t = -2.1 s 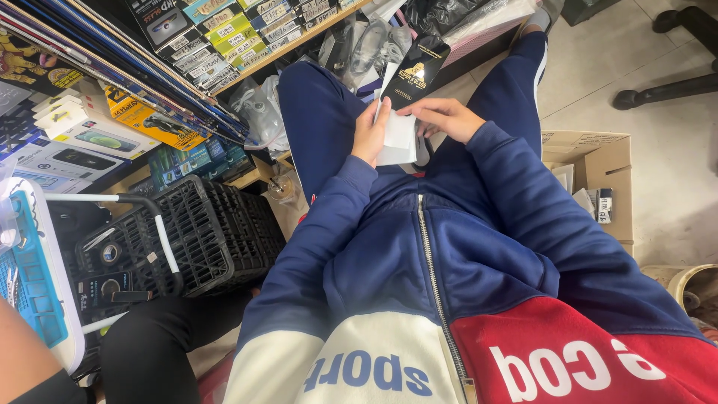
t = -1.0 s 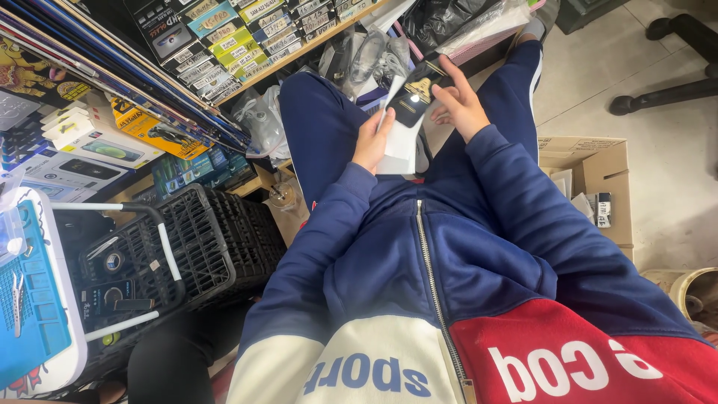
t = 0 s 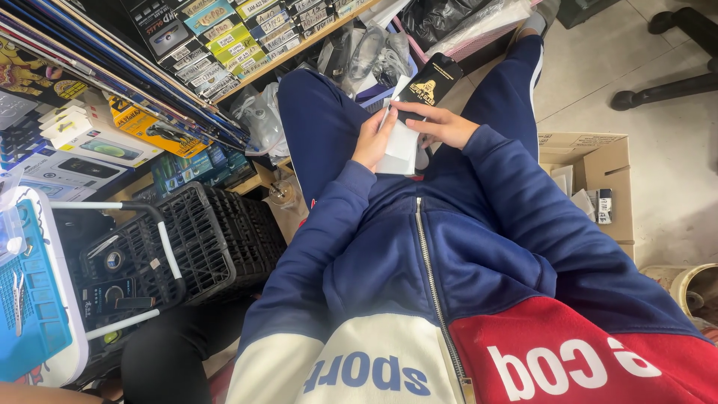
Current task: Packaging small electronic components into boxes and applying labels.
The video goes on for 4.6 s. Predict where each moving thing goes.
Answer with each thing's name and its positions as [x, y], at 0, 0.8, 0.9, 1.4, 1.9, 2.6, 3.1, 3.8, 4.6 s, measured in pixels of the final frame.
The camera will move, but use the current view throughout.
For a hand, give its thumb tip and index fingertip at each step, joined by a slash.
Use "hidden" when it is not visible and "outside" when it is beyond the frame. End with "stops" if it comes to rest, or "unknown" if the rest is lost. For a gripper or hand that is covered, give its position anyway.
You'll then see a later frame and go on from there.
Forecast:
black screen protector with gold logo: [426, 88] [425, 89] [423, 92] [424, 87] [409, 79] [422, 86] [428, 93] [422, 87] [422, 86]
left hand: [395, 109]/[404, 111] [398, 106]/[407, 109] [396, 109]/[406, 109] [392, 107]/[403, 113] [382, 105]/[385, 101] [395, 108]/[405, 114] [400, 112]/[410, 116] [392, 108]/[403, 108] [394, 108]/[404, 111]
right hand: [407, 123]/[391, 103] [414, 99]/[407, 83] [431, 82]/[439, 53] [420, 96]/[409, 77] [407, 121]/[394, 109] [418, 100]/[411, 73] [439, 77]/[453, 47] [430, 84]/[447, 50] [424, 89]/[435, 55]

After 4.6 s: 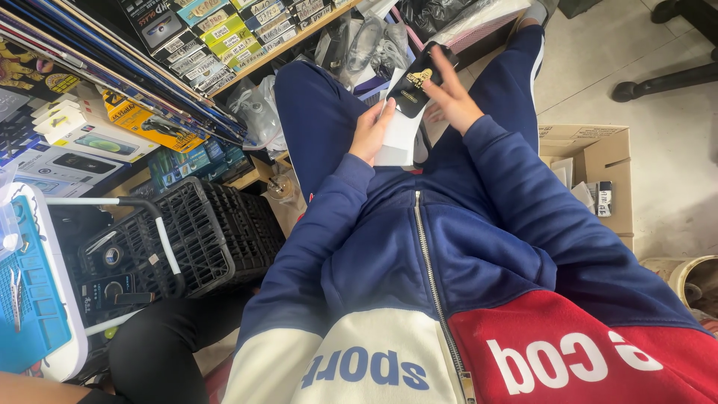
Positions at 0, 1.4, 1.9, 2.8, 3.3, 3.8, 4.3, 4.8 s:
black screen protector with gold logo: [422, 79] [451, 60] [439, 68] hidden hidden hidden hidden hidden
white paper sleeve: [399, 126] [404, 129] [407, 129] [404, 126] [578, 79] [573, 203] [570, 208] hidden
stack of white paper sleeves: [395, 153] [388, 127] [390, 126] [387, 122] [394, 134] stops
right hand: [424, 81]/[434, 46] [467, 54]/[467, 70] [449, 62]/[449, 72] [417, 97]/[416, 90] [631, 77]/[640, 74] [595, 201]/[596, 202] [581, 221]/[587, 212] [568, 137]/[566, 134]

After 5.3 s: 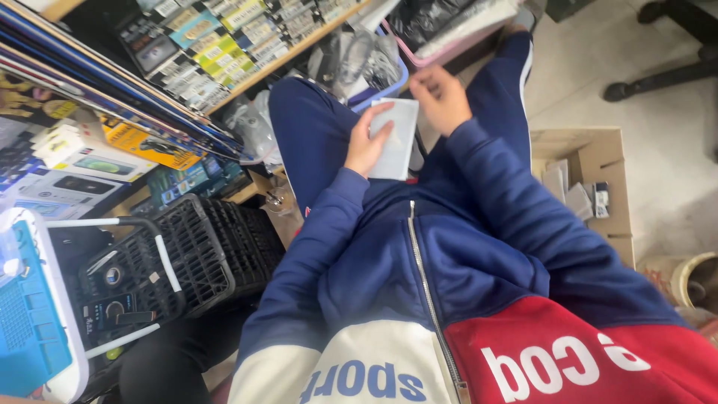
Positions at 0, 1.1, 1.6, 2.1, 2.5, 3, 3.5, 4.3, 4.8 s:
black screen protector with gold logo: hidden hidden [417, 75] [456, 61] [416, 86] [410, 84] [408, 85] [403, 82] [392, 78]
stack of white paper sleeves: [392, 141] [391, 155] [389, 157] [388, 155] [388, 160] [386, 158] stops
left hand: [391, 123]/[391, 105] [401, 119]/[406, 124] [395, 114]/[400, 120] [383, 113]/[391, 115] [390, 114]/[397, 115] [387, 109]/[393, 113] [383, 110]/[393, 108] [378, 109]/[382, 109] [371, 107]/[377, 106]
right hand: [413, 84]/[413, 82] [410, 97]/[411, 100] [416, 83]/[418, 85] [479, 54]/[471, 72] [431, 72]/[439, 68] [388, 123]/[378, 105] [402, 99]/[390, 81] [393, 105]/[383, 99] [392, 117]/[380, 103]

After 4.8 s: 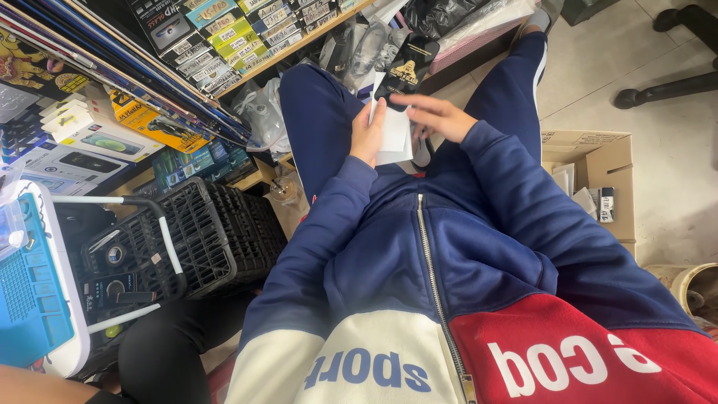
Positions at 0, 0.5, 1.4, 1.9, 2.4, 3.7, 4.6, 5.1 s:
black screen protector with gold logo: [407, 72] [425, 82] [427, 84] [425, 83] [422, 81] [424, 81] [424, 81] [408, 73]
left hand: [384, 101]/[389, 101] [397, 106]/[406, 108] [398, 107]/[408, 106] [398, 106]/[406, 106] [395, 104]/[404, 104] [395, 106]/[402, 106] [399, 102]/[405, 104] [385, 102]/[391, 103]
right hand: [406, 111]/[394, 96] [442, 69]/[455, 39] [414, 102]/[406, 75] [435, 75]/[455, 41] [432, 75]/[437, 49] [405, 115]/[390, 98] [424, 84]/[425, 56] [404, 119]/[392, 108]

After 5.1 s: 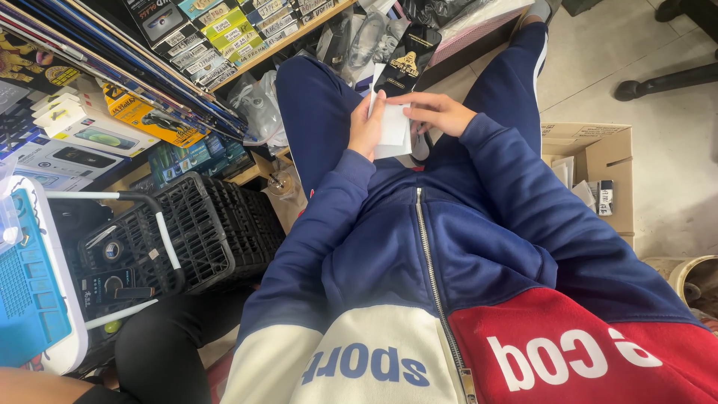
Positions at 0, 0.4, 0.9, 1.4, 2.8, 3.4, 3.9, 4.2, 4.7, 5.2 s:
black screen protector with gold logo: [406, 64] [423, 72] [427, 74] [432, 72] [422, 79] hidden hidden hidden hidden hidden
white paper sleeve: [390, 119] [398, 123] [400, 124] [406, 125] [406, 129] [416, 105] [596, 70] [580, 173] [578, 205] [559, 188]
stack of white paper sleeves: [393, 143] [395, 147] [395, 150] [399, 150] [392, 125] [391, 131] [398, 122] stops
left hand: [383, 95]/[389, 95] [393, 97]/[403, 99] [396, 98]/[406, 97] [406, 103]/[412, 106] [403, 102]/[412, 105] [385, 96]/[400, 92] [399, 109]/[398, 90] [399, 111]/[401, 94] stops
right hand: [402, 112]/[390, 100] [441, 62]/[446, 37] [415, 87]/[403, 70] [437, 65]/[431, 63] [434, 72]/[433, 53] [435, 77]/[436, 63] [636, 61]/[635, 68] [607, 161]/[610, 162] [585, 213]/[586, 208] [550, 212]/[554, 208]

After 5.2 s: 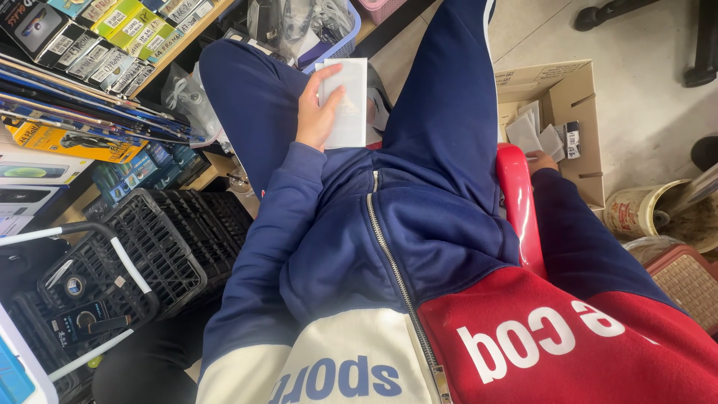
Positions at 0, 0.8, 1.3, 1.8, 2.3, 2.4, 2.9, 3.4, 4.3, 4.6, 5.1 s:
black screen protector with gold logo: hidden hidden hidden hidden [372, 23] [372, 21] [377, 28] [358, 45] [354, 36] [358, 41] [348, 37]
left hand: [341, 88]/[343, 68] [347, 82]/[332, 54] [352, 77]/[353, 74] [360, 87]/[358, 89] [347, 79]/[349, 83] [347, 79]/[350, 82] [342, 73]/[342, 70] [334, 76]/[344, 75] [331, 70]/[334, 63] [330, 74]/[340, 69] [328, 66]/[332, 61]
right hand: [521, 163]/[524, 157] [362, 62]/[363, 53] [372, 35]/[368, 47] [366, 49]/[369, 54] [365, 36]/[368, 40] [369, 29]/[372, 34] [386, 13]/[389, 29] [369, 35]/outside [333, 87]/[319, 66] [372, 27]/outside [349, 59]/[338, 37]

